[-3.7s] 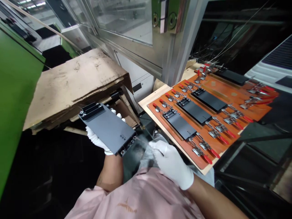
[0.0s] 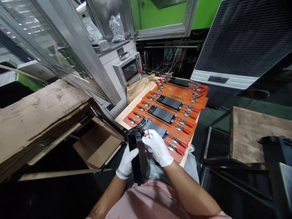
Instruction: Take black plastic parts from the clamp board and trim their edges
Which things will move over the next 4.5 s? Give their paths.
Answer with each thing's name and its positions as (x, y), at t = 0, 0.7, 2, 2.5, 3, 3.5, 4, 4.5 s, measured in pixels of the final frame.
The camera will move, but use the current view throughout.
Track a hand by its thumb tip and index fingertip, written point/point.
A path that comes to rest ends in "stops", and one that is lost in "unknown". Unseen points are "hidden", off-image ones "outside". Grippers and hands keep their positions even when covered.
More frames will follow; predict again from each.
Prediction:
black plastic part: (137, 156) (116, 158) (103, 164) (109, 162) (110, 163) (111, 160) (112, 158) (110, 146)
thin metal trimming tool: (148, 130) (116, 143) (100, 155) (106, 149) (105, 154) (108, 149) (112, 150) (116, 151)
left hand: (139, 148)/(140, 138) (111, 150)/(115, 147) (99, 159)/(98, 151) (103, 158)/(107, 151) (107, 154)/(109, 148) (106, 155)/(108, 147) (110, 153)/(107, 142) (115, 152)/(103, 142)
right hand: (141, 138)/(145, 133) (119, 148)/(120, 153) (99, 158)/(104, 162) (105, 154)/(112, 158) (103, 162)/(109, 164) (108, 157)/(113, 161) (112, 156)/(117, 161) (116, 159)/(118, 164)

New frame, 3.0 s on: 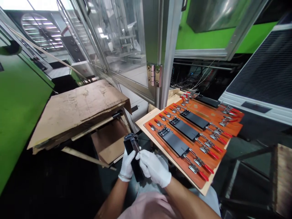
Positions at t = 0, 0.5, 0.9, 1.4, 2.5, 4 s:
black plastic part: (135, 158) (135, 156) (137, 154) (134, 142) (147, 159) (149, 157)
thin metal trimming tool: (137, 148) (140, 144) (142, 146) (145, 148) (159, 135) (155, 144)
left hand: (135, 149)/(134, 144) (134, 149)/(132, 143) (137, 149)/(133, 138) (138, 149)/(128, 137) (145, 154)/(146, 151) (153, 148)/(149, 136)
right hand: (138, 154)/(138, 158) (143, 151)/(141, 157) (145, 152)/(143, 158) (146, 155)/(145, 161) (156, 140)/(155, 147) (160, 146)/(156, 146)

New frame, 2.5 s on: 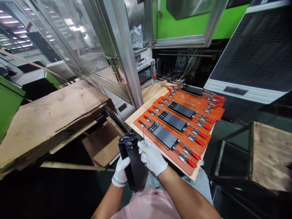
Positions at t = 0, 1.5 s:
thin metal trimming tool: (144, 135) (141, 145)
left hand: (130, 158)/(132, 153) (139, 149)/(136, 137)
right hand: (139, 142)/(141, 148) (146, 146)/(143, 146)

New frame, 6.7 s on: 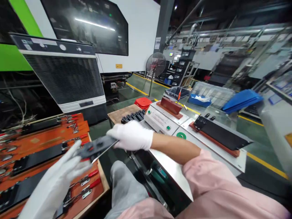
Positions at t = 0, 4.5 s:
black plastic part: (97, 148) (170, 104)
right hand: (114, 142)/(113, 135) (166, 89)/(167, 90)

